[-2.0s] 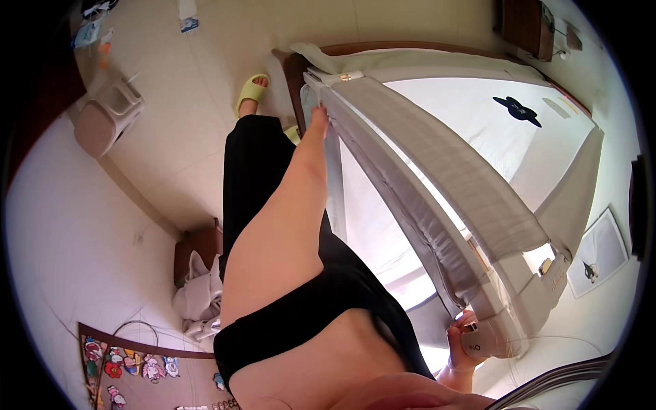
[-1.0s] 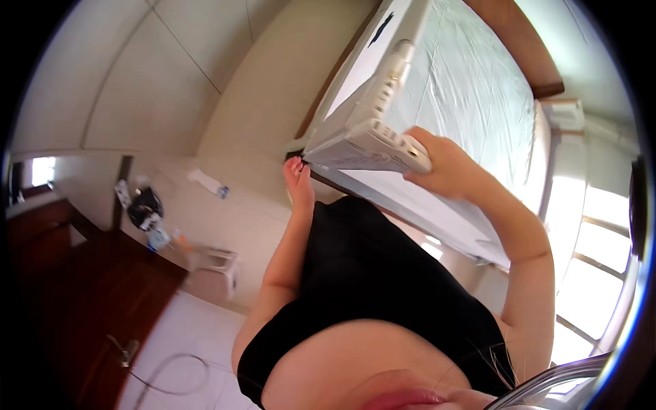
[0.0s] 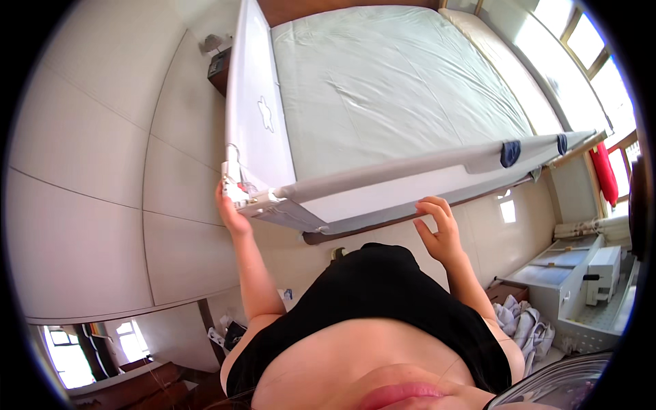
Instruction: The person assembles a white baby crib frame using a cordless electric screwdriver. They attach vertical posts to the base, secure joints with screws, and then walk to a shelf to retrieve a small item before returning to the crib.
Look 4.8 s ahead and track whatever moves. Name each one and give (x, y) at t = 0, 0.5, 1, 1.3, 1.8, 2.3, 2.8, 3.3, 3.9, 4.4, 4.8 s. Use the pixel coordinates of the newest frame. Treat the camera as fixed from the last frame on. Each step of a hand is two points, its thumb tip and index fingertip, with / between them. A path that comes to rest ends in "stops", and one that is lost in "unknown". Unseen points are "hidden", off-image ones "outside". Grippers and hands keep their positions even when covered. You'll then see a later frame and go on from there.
black cordless electric screwdriver: hidden (594, 276) (594, 276) (594, 276) (594, 276) (594, 276) (594, 276) (594, 276) (601, 247) (598, 246) (596, 258)
white plastic corner connector: hidden (569, 297) (569, 297) (569, 297) (569, 297) (569, 297) (569, 297) (569, 297) (569, 297) (546, 300) (565, 271)
left hand: (217, 195)/(217, 180) (259, 142)/(248, 148) (434, 87)/(413, 101) (517, 111)/(499, 107) (520, 95)/(510, 81) (489, 66)/(482, 51) (534, 141)/(544, 126) (559, 276)/(566, 276) (577, 241)/(576, 242) (576, 240)/(575, 240) (571, 253)/(572, 257)
right hand: (417, 221)/(417, 208) (508, 275)/(517, 267) (527, 275)/(536, 269) (555, 248)/(563, 243) (547, 276)/(550, 279) (549, 296)/(552, 295) (546, 299)/(545, 298) (546, 303)/(544, 303) (552, 294)/(550, 292) (517, 299)/(513, 309) (541, 262)/(533, 270)

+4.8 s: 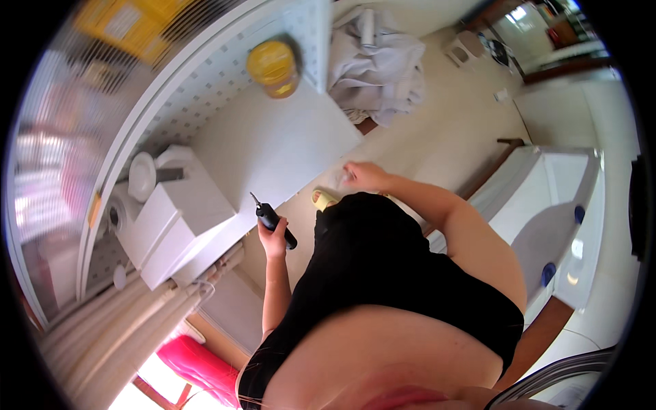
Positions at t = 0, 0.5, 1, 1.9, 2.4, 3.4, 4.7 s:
black cordless electric screwdriver: (275, 224) (420, 156) (505, 151) (557, 105) (584, 121) (589, 155) (587, 156)
white plastic corner connector: (347, 175) (520, 210) (564, 224) (609, 170) (592, 161) (594, 183) (594, 190)
left hand: (283, 217)/(274, 213) (396, 153)/(389, 143) (474, 145)/(470, 136) (535, 107)/(533, 102) (560, 125)/(558, 119) (587, 170)/(586, 168) (587, 170)/(586, 168)
right hand: (345, 182)/(348, 169) (498, 213)/(498, 210) (544, 222)/(542, 215) (608, 172)/(608, 176) (586, 169)/(586, 167) (592, 189)/(594, 182) (594, 197)/(596, 187)

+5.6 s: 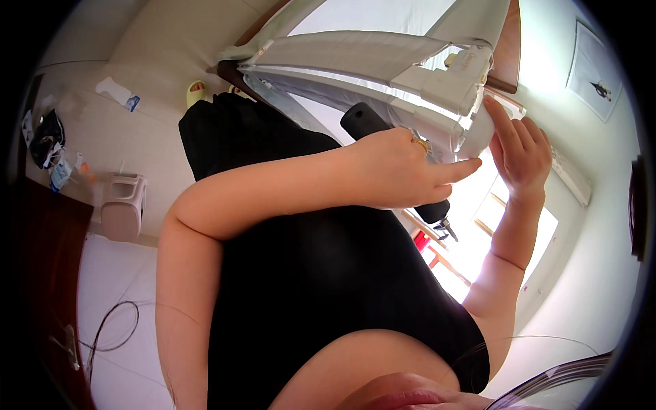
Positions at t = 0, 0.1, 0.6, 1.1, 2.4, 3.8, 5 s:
black cordless electric screwdriver: (398, 164) (398, 166) (399, 163) (399, 168) (201, 30) outside hidden
white plastic corner connector: (478, 132) (477, 134) (479, 137) (472, 133) hidden (405, 60) (405, 60)
left hand: (430, 185)/(440, 175) (431, 187)/(444, 177) (437, 184)/(457, 174) (428, 182)/(436, 176) (225, 42)/outside (491, 12)/outside unknown
right hand: (487, 126)/(486, 96) (487, 128)/(486, 97) (490, 133)/(488, 101) (482, 140)/(482, 100) (314, 7)/(327, 21) (454, 192)/(428, 195) (419, 89)/(421, 72)

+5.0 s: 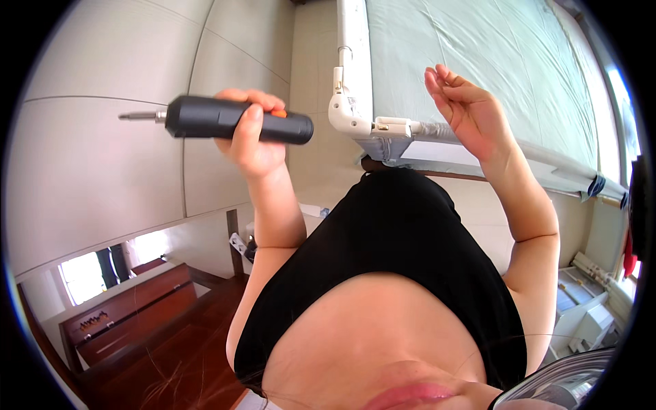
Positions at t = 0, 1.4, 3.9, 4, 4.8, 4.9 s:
black cordless electric screwdriver: (236, 120) (295, 195) (293, 191) (294, 190) (301, 193) (302, 193)
left hand: (255, 110)/(243, 90) (317, 189)/(303, 178) (314, 185)/(301, 173) (314, 185)/(301, 173) (324, 188)/(310, 177) (324, 187)/(310, 176)
right hand: (450, 82)/(439, 68) (373, 99)/(368, 93) (393, 55)/(390, 64) (394, 91)/(396, 91) (405, 142)/(402, 136) (404, 145)/(400, 136)

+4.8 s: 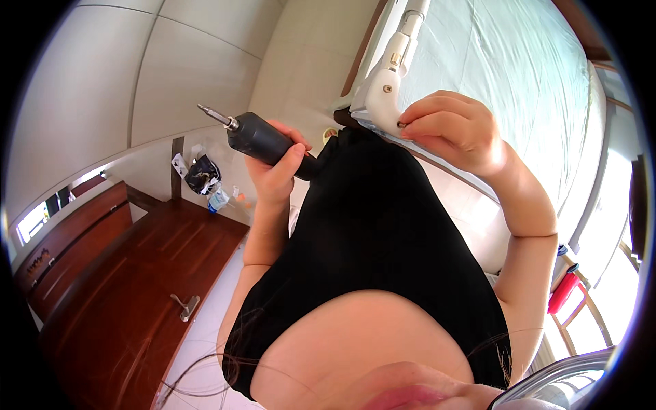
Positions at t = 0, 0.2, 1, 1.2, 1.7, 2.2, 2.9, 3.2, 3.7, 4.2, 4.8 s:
black cordless electric screwdriver: (272, 146) (273, 145) (273, 141) (275, 141) (276, 140) (281, 136) (314, 54) outside outside outside outside
small metal screw: (401, 124) (398, 124) (383, 120) (382, 119) (381, 115) (381, 110) (395, 113) stops
left hand: (301, 146)/(287, 128) (302, 145)/(287, 127) (304, 142)/(292, 126) (305, 143)/(294, 129) (304, 142)/(293, 122) (309, 139)/(296, 117) (270, 6)/(363, 26) unknown
right hand: (414, 133)/(416, 128) (412, 135)/(414, 128) (394, 125)/(396, 119) (393, 124)/(394, 116) (392, 121)/(392, 110) (390, 118)/(391, 107) (373, 40)/outside (346, 20)/outside (334, 36)/outside (343, 43)/outside (345, 54)/outside

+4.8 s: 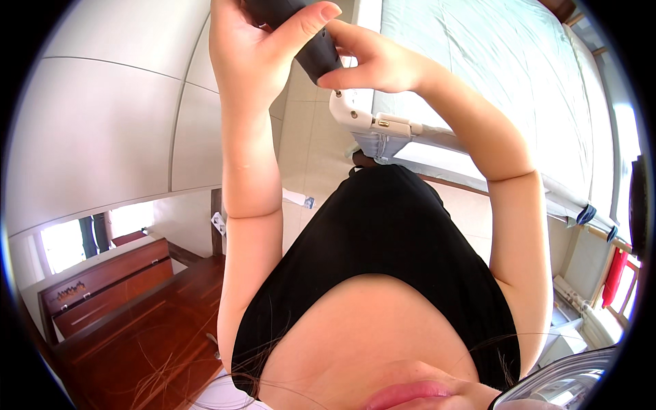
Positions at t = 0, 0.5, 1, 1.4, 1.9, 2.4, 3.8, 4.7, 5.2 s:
black cordless electric screwdriver: (302, 33) (304, 30) (304, 30) (301, 33) (308, 32) (288, 36) (298, 33) (292, 36) (301, 34)
left hand: outside outside outside outside outside outside (303, 3)/outside (306, 5)/outside (305, 11)/outside
right hand: (318, 88)/(309, 44) (316, 88)/(305, 41) (321, 84)/(302, 34) (325, 79)/(301, 31) (325, 76)/(302, 29) (325, 79)/(297, 35) (323, 90)/(304, 46) (332, 97)/(307, 56) (326, 91)/(306, 44)

